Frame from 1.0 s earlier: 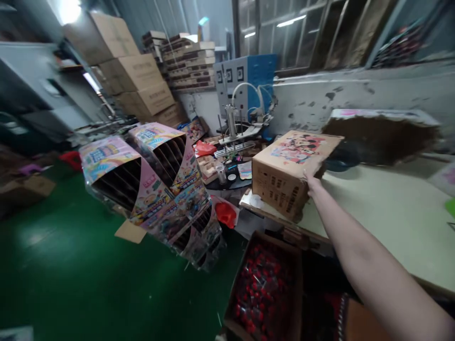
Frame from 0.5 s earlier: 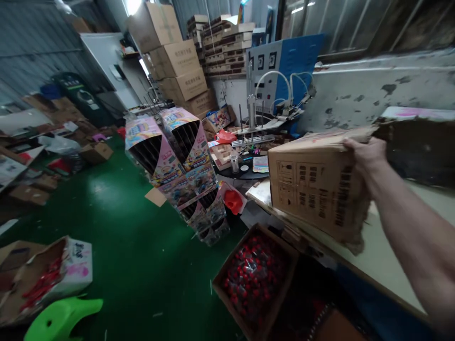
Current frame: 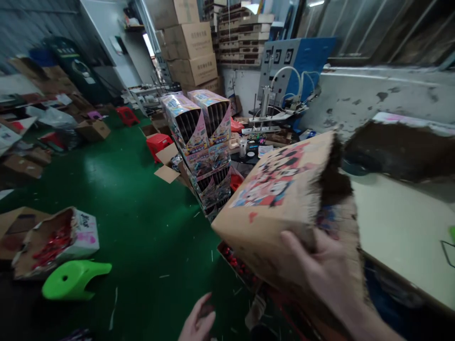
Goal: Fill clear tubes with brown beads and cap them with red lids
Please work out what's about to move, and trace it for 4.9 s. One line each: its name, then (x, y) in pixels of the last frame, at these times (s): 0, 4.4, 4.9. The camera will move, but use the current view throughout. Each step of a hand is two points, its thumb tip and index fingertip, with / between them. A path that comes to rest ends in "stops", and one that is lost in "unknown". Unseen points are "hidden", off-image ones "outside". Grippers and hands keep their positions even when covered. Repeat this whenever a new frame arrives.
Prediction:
open cardboard box of red-capped bead tubes: (233, 260) outside (429, 200)
left hand: (212, 313)/(210, 297) (368, 198)/(354, 198) (385, 167)/(377, 165)

